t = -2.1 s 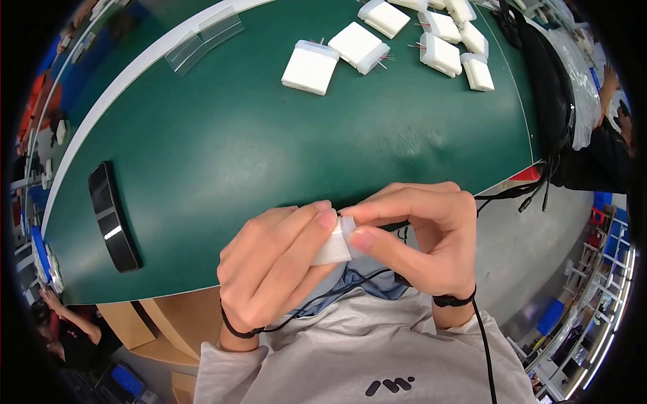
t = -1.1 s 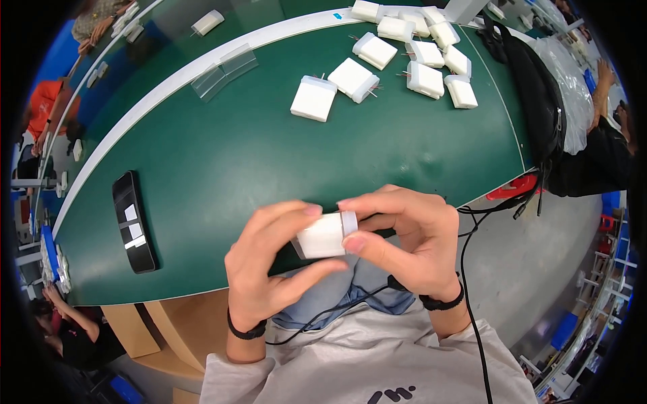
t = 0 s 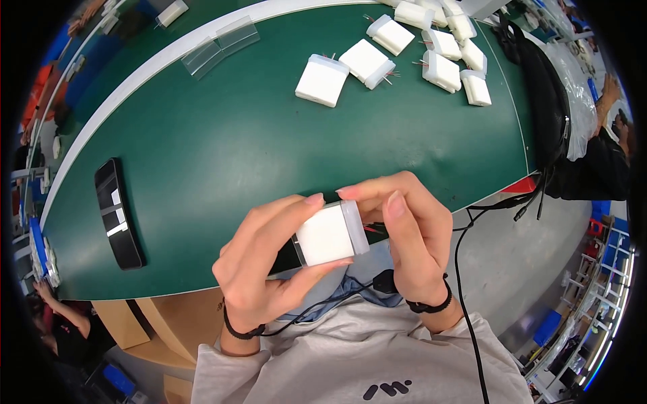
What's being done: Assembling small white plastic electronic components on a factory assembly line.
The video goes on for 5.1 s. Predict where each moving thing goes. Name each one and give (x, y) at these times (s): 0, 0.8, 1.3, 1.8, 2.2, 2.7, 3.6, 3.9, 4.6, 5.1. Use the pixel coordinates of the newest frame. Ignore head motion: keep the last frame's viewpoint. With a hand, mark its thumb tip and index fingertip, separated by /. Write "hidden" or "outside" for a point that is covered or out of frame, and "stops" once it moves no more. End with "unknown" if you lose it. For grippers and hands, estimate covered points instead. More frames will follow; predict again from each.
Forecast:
white charger plug: (332, 233) (318, 222) (335, 200) (328, 221) (330, 214) outside outside stops
clear plastic sleeve: (319, 236) (308, 228) (339, 216) (337, 235) (335, 232) outside hidden hidden hidden hidden
left hand: (347, 253)/(311, 197) (332, 241)/(300, 190) (328, 217)/(293, 171) (320, 229)/(305, 205) (317, 228)/(298, 208) (305, 193)/(281, 180) unknown
right hand: (377, 200)/(348, 190) (344, 233)/(341, 182) (354, 211)/(362, 161) (352, 226)/(350, 197) (337, 227)/(338, 199) outside (382, 123)/(379, 132) (390, 134)/(388, 140) (395, 166)/(397, 163) (382, 164)/(383, 161)

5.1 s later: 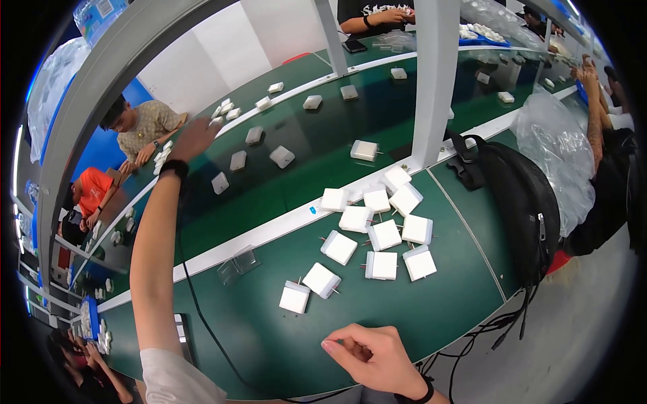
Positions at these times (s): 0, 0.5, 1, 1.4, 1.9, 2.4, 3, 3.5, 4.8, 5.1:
white charger plug: hidden hidden hidden hidden hidden (316, 304) (313, 288) (320, 284) (336, 355) (334, 355)
white charger plug: (312, 102) (305, 104) (305, 109) (311, 111) (335, 246) stops
clear plastic sleeve: (228, 271) (228, 271) (228, 271) (228, 271) (228, 271) (228, 271) (226, 267) (269, 367) (307, 375) (307, 378)
left hand: (219, 125)/(210, 124) (308, 102)/(293, 98) (307, 115)/(293, 99) (310, 120)/(307, 105) (319, 263)/(331, 226) (326, 342)/(350, 316) (239, 279)/(224, 254) (280, 370)/(271, 343) (318, 376)/(313, 356) (318, 379)/(318, 358)
right hand: (326, 345)/(329, 342) (331, 342)/(334, 338) (333, 338)/(337, 336) (331, 335)/(336, 334) (329, 321)/(341, 307) (327, 337)/(335, 303) (324, 321)/(332, 296) (325, 321)/(326, 296) (325, 371)/(333, 363) (324, 375)/(336, 367)

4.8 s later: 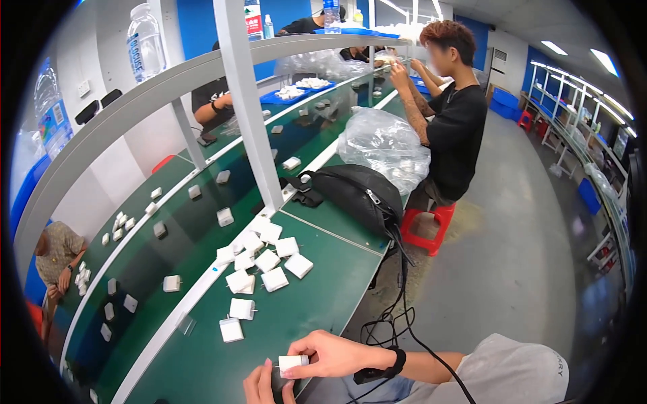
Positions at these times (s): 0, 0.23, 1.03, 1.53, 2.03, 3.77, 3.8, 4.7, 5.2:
white charger plug: (293, 366) (294, 366) (297, 378) (299, 385) (303, 385) (291, 388) (285, 389) stops
clear plastic sleeve: (277, 380) (278, 382) (281, 390) (284, 395) (295, 393) (289, 393) (284, 394) stops
left hand: (289, 382)/(270, 362) (291, 385)/(275, 363) (294, 381)/(267, 360) (295, 393)/(277, 375) (310, 397)/(283, 376) (309, 391)/(278, 370) (305, 392)/(273, 371) (302, 393)/(269, 380) (298, 393)/(269, 378)
right hand: (288, 371)/(294, 368) (290, 375)/(297, 369) (275, 373)/(272, 361) (288, 378)/(287, 377) (294, 385)/(288, 363) (299, 382)/(291, 373) (297, 384)/(286, 373) (287, 376)/(282, 374) (284, 378)/(281, 375)

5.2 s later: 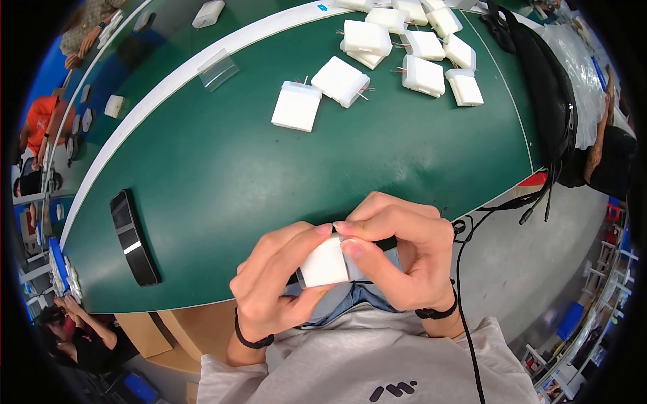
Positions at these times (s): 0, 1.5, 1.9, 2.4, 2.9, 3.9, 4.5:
white charger plug: (329, 262) (321, 225) (332, 206) (350, 192) (367, 193) (357, 187) (343, 186)
white charger plug: hidden hidden hidden hidden outside outside (350, 32)
clear plastic sleeve: (319, 265) (321, 233) (332, 217) (347, 200) (364, 200) (353, 195) (341, 196)
left hand: (340, 263)/(323, 227) (311, 235)/(298, 217) (325, 219)/(303, 177) (130, 45)/(124, 54) (172, 12)/(154, 10) (169, 1)/outside (303, 68)/(304, 28)
right hand: (347, 242)/(348, 235) (335, 238)/(331, 219) (331, 208)/(325, 188) (350, 181)/(356, 174) (364, 184)/(373, 177) (350, 187)/(356, 173) (339, 185)/(349, 173)

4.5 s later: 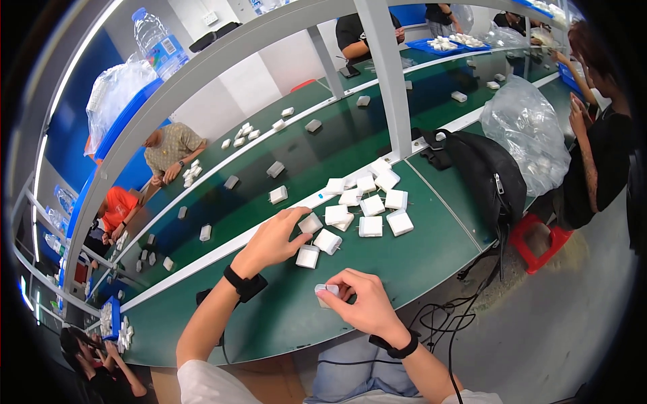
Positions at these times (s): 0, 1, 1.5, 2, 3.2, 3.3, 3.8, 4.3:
white charger plug: (327, 295) (337, 292) (345, 288) (339, 285) (333, 291) (330, 289) (329, 290) (331, 294)
white charger plug: (313, 125) (306, 131) hidden hidden (318, 209) stops
white charger plug: (363, 101) (363, 101) (344, 104) (336, 112) (316, 202) stops
left hand: (310, 235)/(309, 212) (309, 135)/(302, 123) (350, 107)/(345, 99) (339, 120)/(338, 115) (328, 290)/(326, 268) (325, 289)/(324, 271) (322, 295)/(317, 277) (320, 293)/(315, 266)
right hand: (323, 294)/(331, 289) (333, 294)/(339, 288) (338, 294)/(347, 283) (334, 288)/(343, 280) (332, 285)/(335, 275) (332, 292)/(336, 270) (334, 293)/(335, 275) (338, 290)/(329, 273)

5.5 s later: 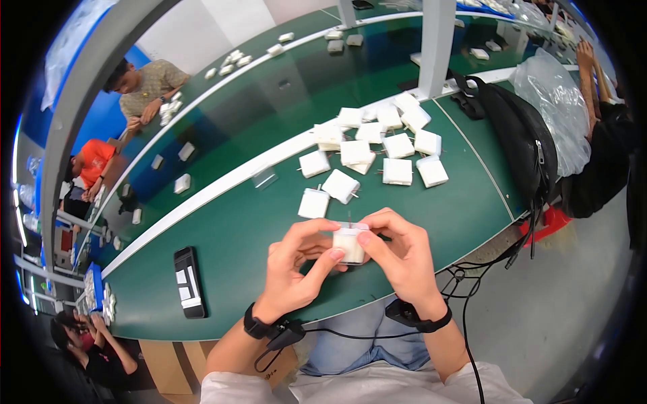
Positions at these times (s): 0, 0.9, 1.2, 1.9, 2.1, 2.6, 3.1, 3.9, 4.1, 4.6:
white charger plug: (350, 243) (244, 160) (201, 148) hidden hidden hidden hidden hidden hidden hidden
white charger plug: (313, 204) (313, 204) (313, 204) (313, 204) (313, 204) (312, 205) (312, 205) (339, 247) (340, 254) (332, 278)
clear plastic sleeve: (349, 248) (243, 162) (201, 149) hidden hidden hidden hidden hidden hidden hidden
clear plastic sleeve: (265, 178) (265, 178) (265, 178) (281, 184) (299, 197) hidden hidden (316, 257) (293, 277) (297, 298)
left hand: (340, 251)/(334, 223) (240, 154)/(242, 144) (201, 140)/(193, 133) (292, 199)/(278, 179) (313, 211)/(298, 190) (331, 208)/(299, 186) (321, 208)/(301, 190) (337, 268)/(321, 252) (323, 276)/(304, 262) (326, 285)/(319, 266)
right hand: (359, 238)/(357, 225) (338, 255)/(340, 243) (337, 251)/(339, 245) (338, 239)/(342, 241) (338, 237)/(342, 237) (338, 234)/(342, 232) (339, 229)/(347, 221) (340, 261)/(345, 225) (344, 263)/(344, 227) (342, 281)/(332, 267)

